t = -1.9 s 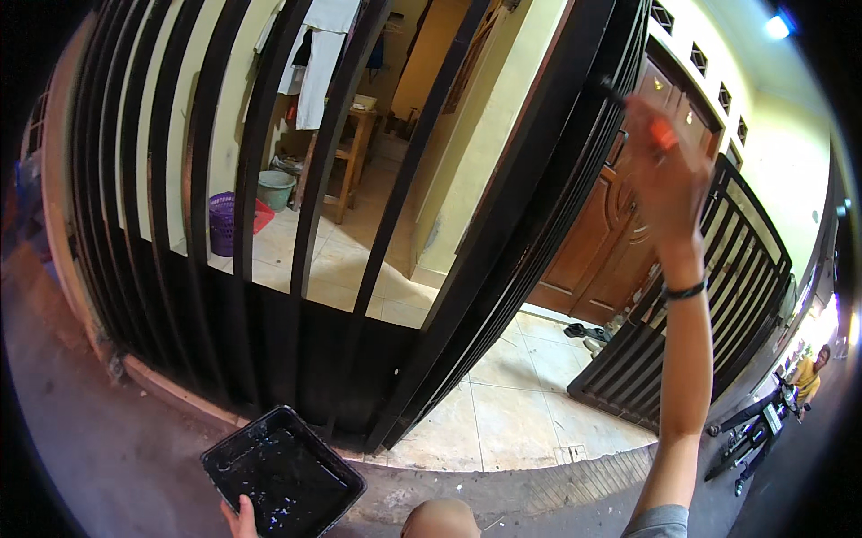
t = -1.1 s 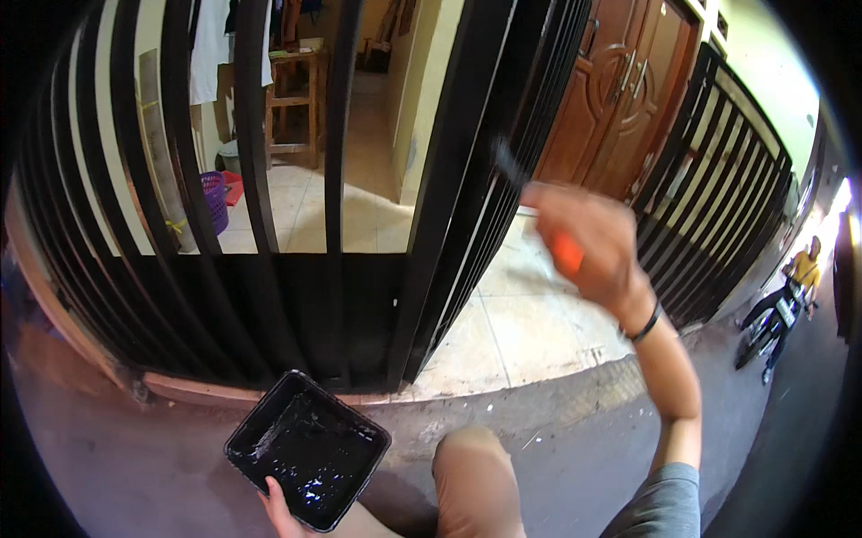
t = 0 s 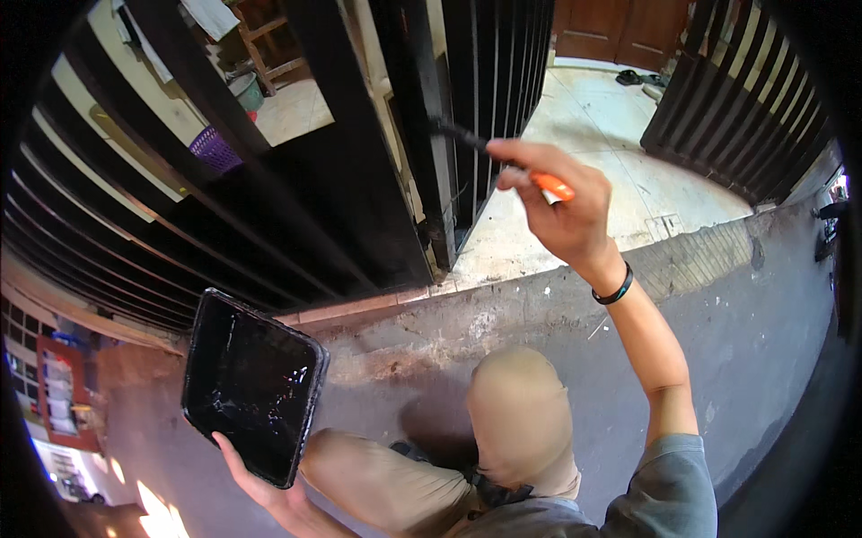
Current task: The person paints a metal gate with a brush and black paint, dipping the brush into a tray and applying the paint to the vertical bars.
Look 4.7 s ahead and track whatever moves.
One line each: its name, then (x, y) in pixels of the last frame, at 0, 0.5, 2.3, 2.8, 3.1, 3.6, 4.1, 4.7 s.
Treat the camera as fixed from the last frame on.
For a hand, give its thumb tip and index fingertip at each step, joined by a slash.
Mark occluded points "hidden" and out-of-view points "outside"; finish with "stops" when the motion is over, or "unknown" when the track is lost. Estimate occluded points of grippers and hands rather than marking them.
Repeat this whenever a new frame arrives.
black plastic paint tray: (253, 386) (258, 386) (381, 353) (384, 343) (379, 341) (377, 338) (374, 332) (400, 338)
paintbrush with orange-tipped handle: (498, 153) (491, 206) (465, 164) (420, 186) hidden hidden outside (505, 274)
left hand: (213, 436)/(225, 408) (234, 436)/(231, 417) (352, 401)/(349, 388) (359, 389)/(360, 385) (354, 383)/(354, 379) (351, 380)/(350, 373) (350, 377)/(351, 370) (387, 371)/(365, 367)
right hand: (504, 176)/(499, 151) (499, 212)/(494, 199) (476, 170)/(461, 154) (433, 191)/(409, 165) unknown

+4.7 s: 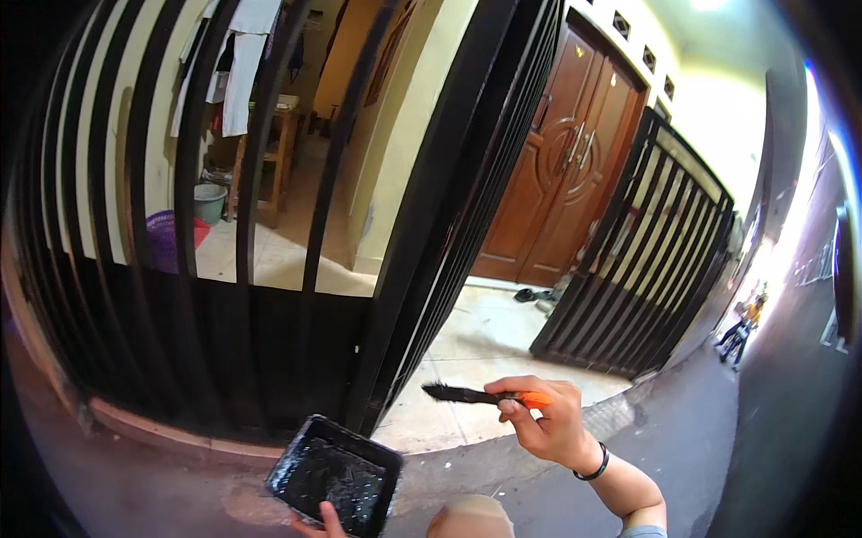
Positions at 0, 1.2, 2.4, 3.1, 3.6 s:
black plastic paint tray: (335, 479) (395, 502) (387, 490) (349, 497) (335, 501)
paintbrush with orange-tipped handle: (485, 397) (477, 466) (458, 474) (426, 434) (393, 432)
left hand: (325, 503)/(293, 501) (376, 515)/(371, 514) (376, 506)/(364, 504) (341, 515)/(328, 513) (325, 520)/(314, 519)
right hand: (499, 401)/(495, 386) (481, 462)/(477, 463) (462, 472)/(460, 473) (443, 435)/(439, 432) (395, 446)/(391, 435)

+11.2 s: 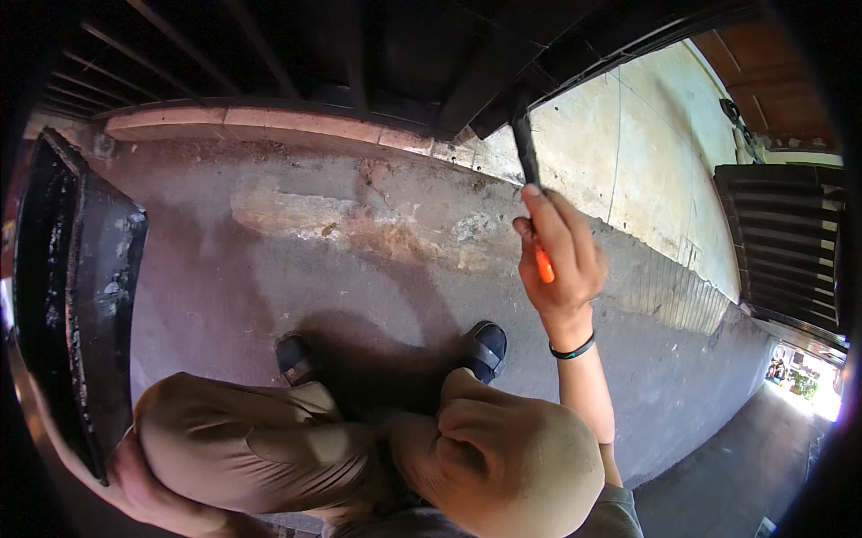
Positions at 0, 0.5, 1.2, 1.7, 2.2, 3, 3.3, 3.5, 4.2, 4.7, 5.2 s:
black plastic paint tray: hidden hidden (68, 304) (60, 299) (69, 305) (69, 288) (68, 289) (68, 290) (71, 286) (70, 294) (70, 295)
paintbrush with orange-tipped handle: (532, 186) (556, 162) (519, 178) (523, 163) (504, 164) (480, 171) (492, 163) (476, 172) (471, 167) (462, 170) (540, 167)
right hand: (508, 213)/(525, 186) (533, 190)/(554, 166) (502, 200)/(519, 176) (508, 198)/(530, 173) (493, 188)/(497, 169) (474, 198)/(472, 172) (480, 186)/(483, 161) (474, 191)/(473, 168) (461, 190)/(464, 169) (460, 188)/(460, 167) (516, 198)/(522, 175)

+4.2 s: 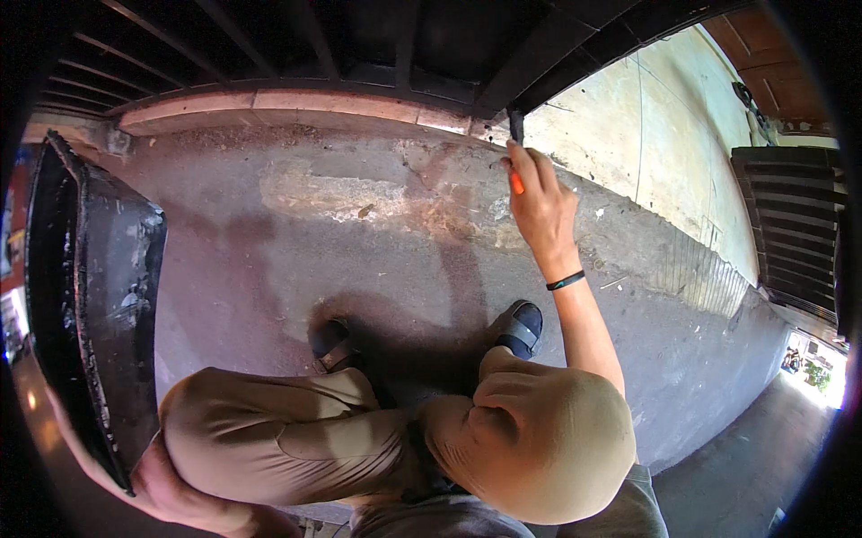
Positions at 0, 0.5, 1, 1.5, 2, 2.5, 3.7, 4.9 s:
black plastic paint tray: (93, 303) (93, 311) (92, 312) (82, 311) (76, 312) (72, 322) (77, 309) (88, 323)
paintbrush with orange-tipped handle: (516, 148) (506, 151) (591, 152) (592, 144) (602, 152) (607, 161) (759, 191) (597, 170)
left hand: (134, 436)/(57, 391) (137, 437)/(56, 396) (139, 433)/(58, 402) (119, 407)/(50, 394) (81, 401)/(43, 384) (74, 413)/(47, 382) (60, 415)/(52, 372) (131, 421)/(63, 399)
right hand: (505, 171)/(509, 150) (502, 168)/(505, 148) (565, 181)/(576, 161) (569, 184)/(589, 161) (608, 170)/(607, 150) (629, 181)/(613, 159) (757, 256)/(756, 210) (571, 200)/(594, 178)

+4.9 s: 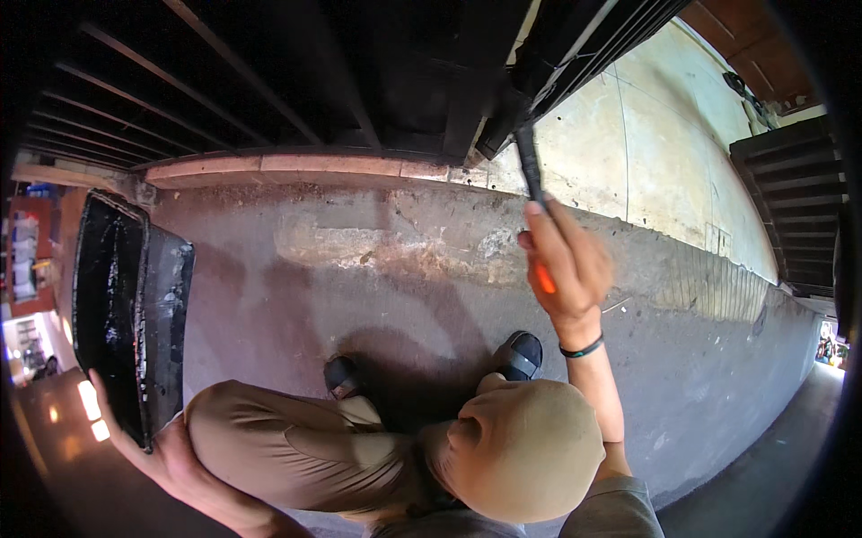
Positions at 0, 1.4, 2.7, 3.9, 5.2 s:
paintbrush with orange-tipped handle: (533, 191) (517, 181) (518, 200) (495, 204) (513, 206)
left hand: (152, 392)/(98, 368) (141, 390)/(87, 369) (114, 382)/(84, 363) (139, 383)/(86, 364) (97, 375)/(97, 357)
right hand: (518, 224)/(526, 199) (504, 215)/(508, 188) (533, 208)/(527, 196) (501, 228)/(498, 207) (511, 222)/(518, 201)

